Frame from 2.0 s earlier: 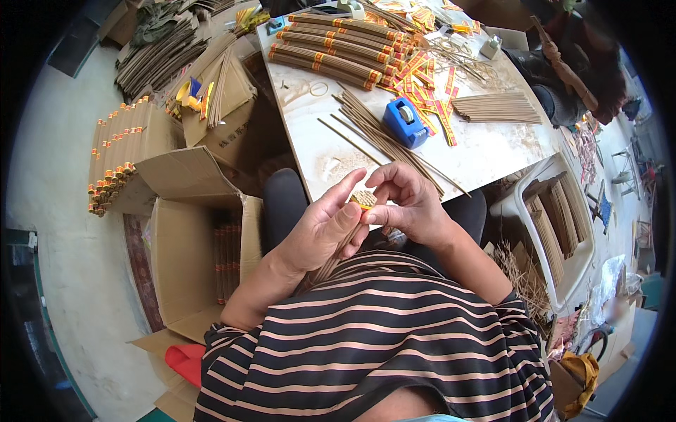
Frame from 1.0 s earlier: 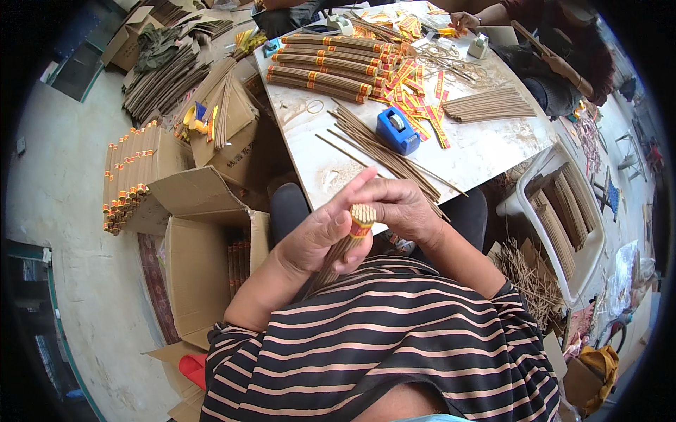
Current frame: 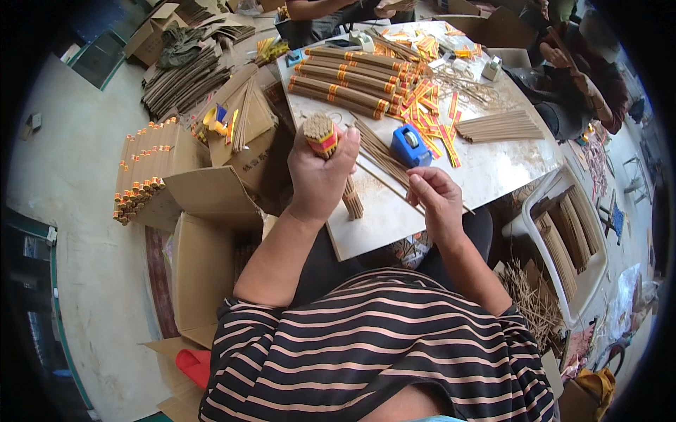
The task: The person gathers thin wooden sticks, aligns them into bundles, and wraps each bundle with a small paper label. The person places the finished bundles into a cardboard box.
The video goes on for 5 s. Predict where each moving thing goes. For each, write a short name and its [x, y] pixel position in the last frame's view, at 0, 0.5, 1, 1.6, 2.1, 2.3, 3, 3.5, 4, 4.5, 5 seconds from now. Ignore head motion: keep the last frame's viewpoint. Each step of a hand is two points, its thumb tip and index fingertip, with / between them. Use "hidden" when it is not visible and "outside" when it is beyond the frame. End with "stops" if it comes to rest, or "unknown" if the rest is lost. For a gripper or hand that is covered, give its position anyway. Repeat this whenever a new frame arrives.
bundle of thin wooden sticks: [340, 177] [382, 181] [368, 180] [345, 186] [345, 185] [349, 177] [351, 175] [349, 185] [350, 181] [374, 183] [360, 173]
left hand: [352, 132]/[342, 139] [271, 141]/[283, 153] [378, 195]/[341, 137] [335, 128]/[331, 134] [357, 140]/[341, 152] [374, 138]/[351, 146] [374, 132]/[351, 143] [374, 162]/[352, 159] [384, 158]/[369, 129] [388, 189]/[378, 130] [393, 156]/[380, 142]
right hand: [413, 177]/[409, 175] [373, 187]/[372, 157] [353, 200]/[356, 185] [335, 219]/[346, 215] [334, 215]/[337, 199] [331, 201]/[339, 189] [328, 190]/[341, 184] [332, 207]/[333, 201] [327, 200]/[320, 172] [359, 192]/[369, 187] [334, 190]/[335, 160]

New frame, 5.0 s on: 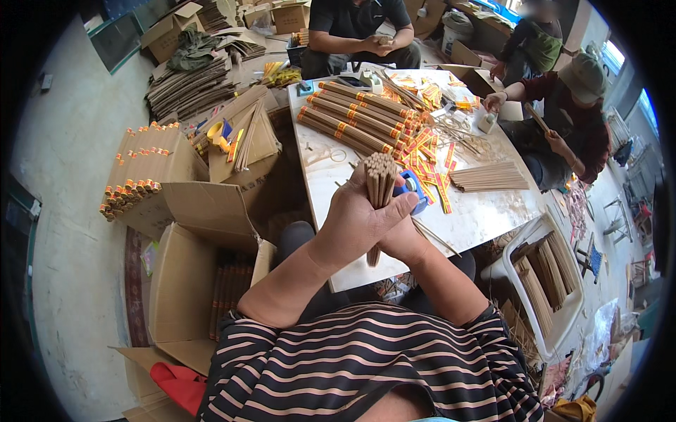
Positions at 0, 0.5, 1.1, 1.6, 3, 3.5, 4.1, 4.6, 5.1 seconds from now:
bundle of thin wooden sticks: [377, 211] [369, 213] [369, 215] [367, 213] [368, 297] [355, 283] [352, 276] [350, 278] [348, 283]
left hand: [412, 200]/[400, 186] [404, 185]/[391, 186] [398, 198]/[386, 197] [403, 193]/[378, 198] [404, 298]/[400, 294] [393, 275]/[384, 274] [388, 268]/[377, 270] stops
right hand: [349, 223]/[352, 196] [343, 215]/[350, 187] [339, 233]/[345, 203] [341, 225]/[343, 207] [386, 273]/[391, 275] [443, 199]/[450, 201] [444, 201]/[449, 202] [446, 200]/[449, 198] [447, 192]/[448, 196]

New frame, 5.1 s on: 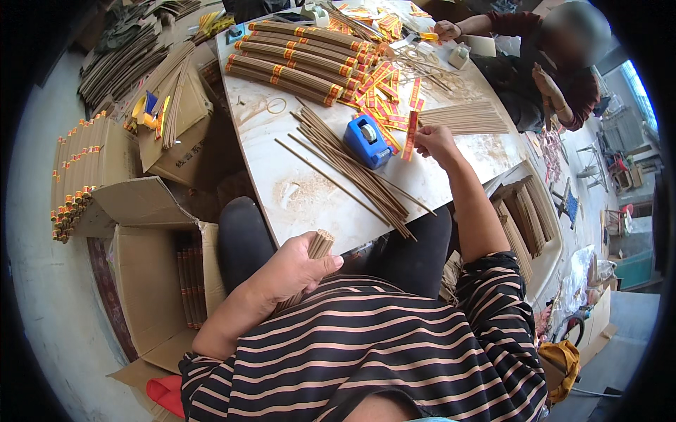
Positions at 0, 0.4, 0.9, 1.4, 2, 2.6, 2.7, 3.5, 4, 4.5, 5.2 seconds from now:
bundle of thin wooden sticks: [302, 275] [302, 274] [302, 270] [301, 271] [298, 280] [290, 286] [290, 286] [302, 295] [307, 297] [308, 294] [318, 298]
red and yellow paper label: [411, 136] [399, 148] [402, 151] [416, 149] [425, 155] [334, 249] [333, 260] [348, 273] [333, 278] [334, 268] [345, 275]
left hand: [344, 257]/[334, 257] [342, 256]/[333, 256] [340, 253]/[331, 254] [340, 255]/[330, 254] [341, 261]/[330, 259] [332, 259]/[322, 240] [333, 259]/[323, 244] [351, 265]/[345, 251] [352, 271]/[351, 259] [353, 270]/[351, 256] [331, 257]/[352, 266]
right hand: [413, 136]/[414, 141] [402, 146]/[410, 146] [407, 152]/[410, 154] [411, 147]/[419, 152] [414, 148]/[417, 129] [347, 246]/[344, 254] [344, 252]/[344, 263] [358, 260]/[353, 262] [337, 267]/[345, 266] [336, 260]/[353, 262] [343, 264]/[357, 269]

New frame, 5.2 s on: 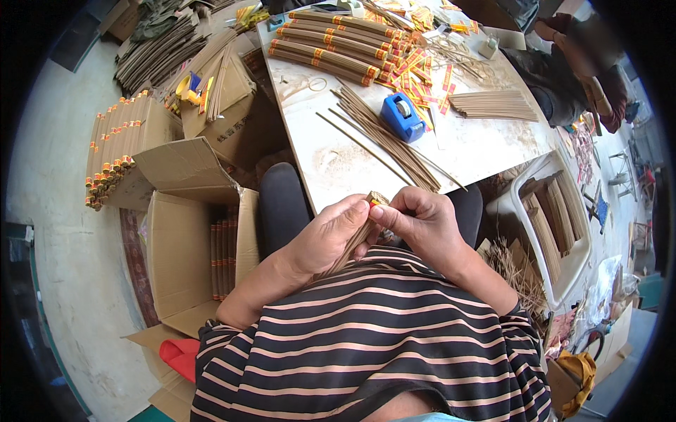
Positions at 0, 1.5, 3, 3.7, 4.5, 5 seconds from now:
bundle of thin wooden sticks: [349, 245] [349, 238] [374, 253] [373, 255] [371, 262] [372, 260]
red and yellow paper label: [376, 205] [380, 206] [411, 228] [403, 230] [410, 252] [408, 246]
left hand: [364, 201]/[384, 216] [369, 199]/[384, 209] [410, 230]/[403, 187] [408, 229]/[398, 194] [393, 223]/[411, 208] [401, 219]/[418, 208]
right hand: [375, 211]/[388, 221] [378, 217]/[393, 223] [408, 246]/[403, 232] [407, 241]/[398, 232] [413, 253]/[403, 245] [419, 255]/[405, 250]

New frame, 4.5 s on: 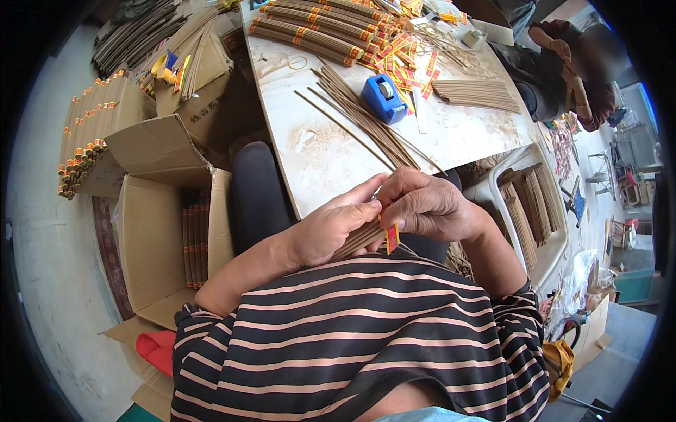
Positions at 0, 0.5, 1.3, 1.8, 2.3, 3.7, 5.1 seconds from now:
bundle of thin wooden sticks: [351, 245] [353, 242] [336, 228] [333, 227] [333, 230] [324, 213] [315, 205]
red and yellow paper label: [392, 234] [391, 227] [367, 192] [362, 195] [362, 202] [355, 174] [344, 160]
left hand: [374, 203]/[392, 189] [384, 199]/[401, 188] [360, 190]/[364, 188] [353, 179]/[365, 189] [353, 175]/[383, 192] [353, 167]/[358, 184] [343, 159]/[349, 175]
right hand: [396, 235]/[385, 226] [404, 236]/[389, 232] [371, 199]/[374, 203] [368, 200]/[376, 201] [367, 216]/[362, 175] [391, 105]/[397, 107] [406, 112]/[404, 118]

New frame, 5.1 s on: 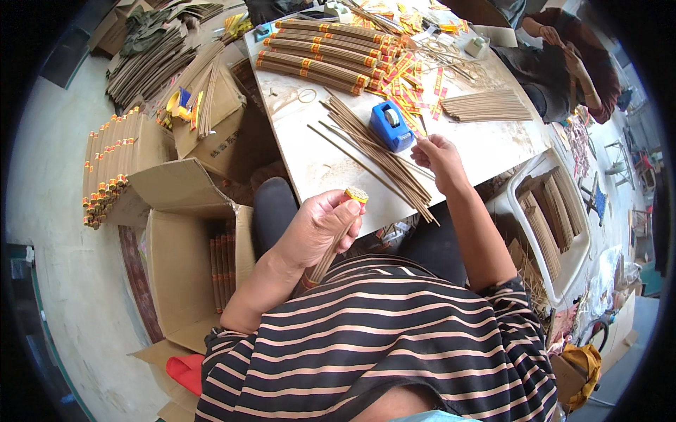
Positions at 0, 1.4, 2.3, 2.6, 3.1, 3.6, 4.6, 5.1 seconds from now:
bundle of thin wooden sticks: [331, 245] [331, 254] [335, 260] [339, 254] [334, 258] [283, 169] [262, 166] [158, 261]
red and yellow paper label: [356, 200] [357, 210] [362, 223] [363, 216] [355, 223] [210, 125] [173, 105] [101, 255]
left hand: [354, 201]/[362, 213] [370, 223]/[371, 215] [348, 208]/[374, 176] [350, 205]/[371, 173] [336, 199]/[380, 179] [245, 106]/[253, 103] [221, 118]/[248, 121] [138, 244]/[144, 248]
right hand: [416, 138]/[415, 144] [367, 215]/[378, 217] [380, 180]/[374, 178] [366, 231]/[358, 201] [368, 226]/[353, 209] [403, 167]/[391, 163] [320, 238]/[330, 228] [344, 214]/[345, 206]

